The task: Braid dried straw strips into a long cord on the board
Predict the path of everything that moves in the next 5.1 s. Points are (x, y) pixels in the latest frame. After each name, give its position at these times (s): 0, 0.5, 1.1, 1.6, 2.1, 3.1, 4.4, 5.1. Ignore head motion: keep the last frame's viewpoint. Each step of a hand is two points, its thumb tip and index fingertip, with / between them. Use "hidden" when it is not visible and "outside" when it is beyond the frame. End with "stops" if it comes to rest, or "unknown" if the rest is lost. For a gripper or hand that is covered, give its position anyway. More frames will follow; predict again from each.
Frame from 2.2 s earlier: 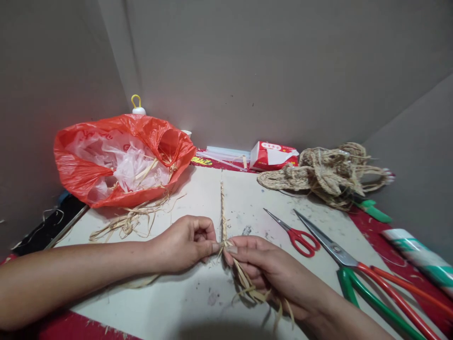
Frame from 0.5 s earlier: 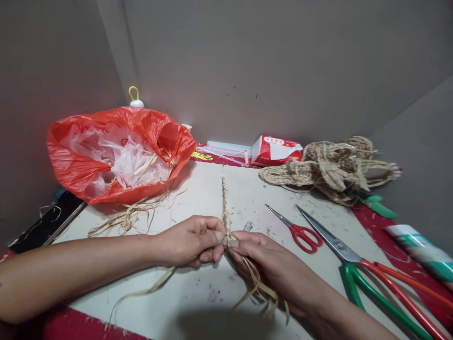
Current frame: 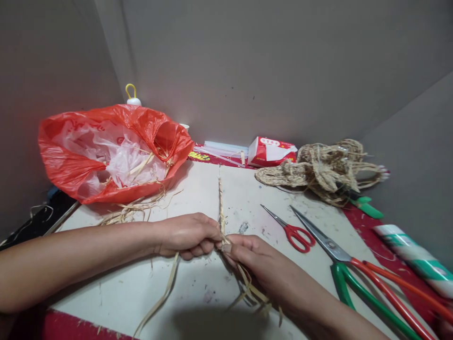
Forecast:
left hand: (231, 240)/(216, 244) (237, 241)/(224, 253) (224, 246)/(219, 257) unknown
right hand: (222, 247)/(235, 263) (229, 246)/(234, 265) (223, 261)/(223, 272) unknown

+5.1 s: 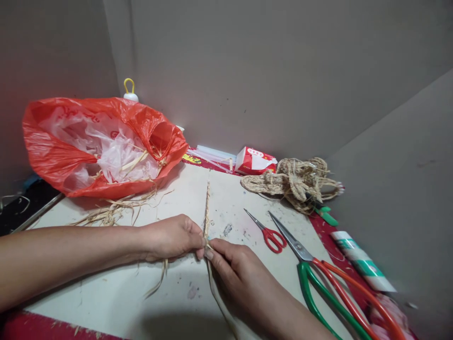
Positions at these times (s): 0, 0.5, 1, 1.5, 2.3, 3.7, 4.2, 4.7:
braided straw cord: (206, 228) (207, 226) (208, 223) (209, 222) (221, 225) stops
single dried straw strip: hidden hidden hidden hidden hidden (92, 174) (169, 206) hidden
left hand: (210, 243)/(202, 257) (211, 245)/(195, 254) (218, 248)/(208, 256) (221, 257)/(215, 264) (164, 202)/(140, 208) (111, 161)/(121, 157) (166, 209)/(170, 204) unknown
right hand: (207, 251)/(201, 263) (200, 265)/(203, 281) (225, 233)/(231, 257) (207, 237)/(219, 265) (213, 238)/(229, 255) (209, 238)/(227, 258) (211, 237)/(230, 258) (214, 238)/(234, 259)

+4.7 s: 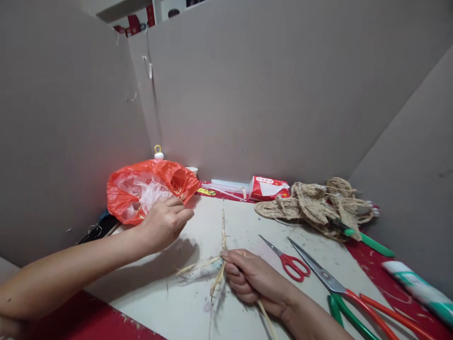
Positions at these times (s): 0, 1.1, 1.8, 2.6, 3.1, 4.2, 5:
right hand: (220, 252)/(238, 272) (223, 252)/(237, 273) (214, 257)/(222, 279) (215, 253)/(225, 273) (216, 252)/(225, 271) (216, 259)/(217, 273) (219, 262)/(219, 273)

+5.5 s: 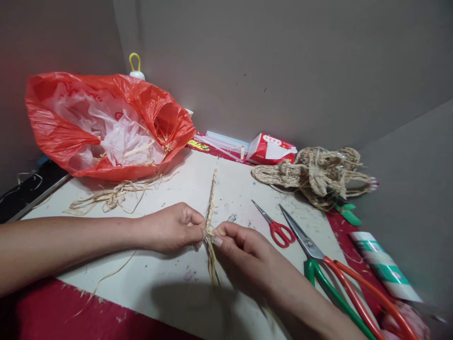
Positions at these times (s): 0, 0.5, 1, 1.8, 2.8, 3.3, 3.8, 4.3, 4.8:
left hand: (209, 236)/(199, 247) (208, 239)/(197, 250) (214, 241)/(202, 255) (220, 234)/(205, 250) (210, 258)/(212, 260) (198, 229)/(203, 234) (199, 239)/(204, 261) (210, 234)/(201, 257) (205, 240)/(192, 250)
right hand: (212, 236)/(221, 254) (204, 248)/(211, 269) (208, 258)/(205, 269) (210, 226)/(206, 246) (202, 240)/(216, 263) (200, 237)/(202, 250) (202, 239)/(206, 263) (202, 238)/(202, 261) (198, 245)/(212, 265)

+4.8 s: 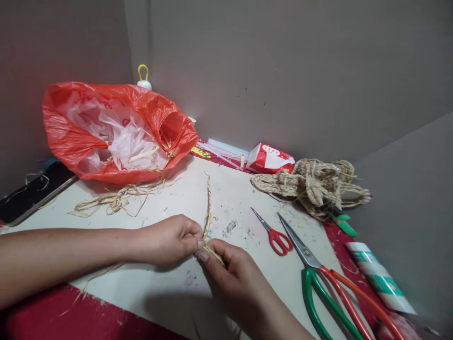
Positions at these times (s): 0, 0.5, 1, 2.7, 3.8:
braided straw cord: (209, 219) (212, 213) (221, 217) (223, 208) (215, 200)
left hand: (207, 246)/(194, 254) (206, 240)/(200, 255) (214, 246)/(198, 256) (206, 258)/(207, 269) (214, 239)/(209, 257)
right hand: (200, 249)/(213, 271) (201, 251)/(201, 271) (208, 273)/(196, 273) unknown

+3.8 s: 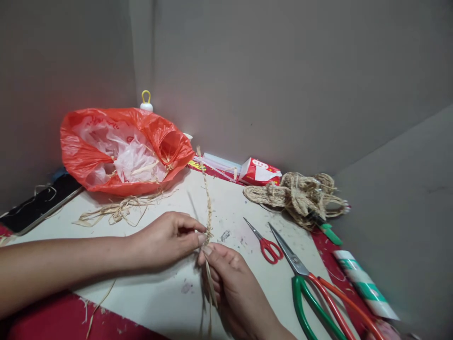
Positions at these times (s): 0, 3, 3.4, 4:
braided straw cord: (210, 210) (172, 246) (175, 246) (166, 255)
left hand: (209, 244)/(205, 261) (177, 191)/(177, 193) (176, 189)/(173, 191) (184, 199)/(177, 203)

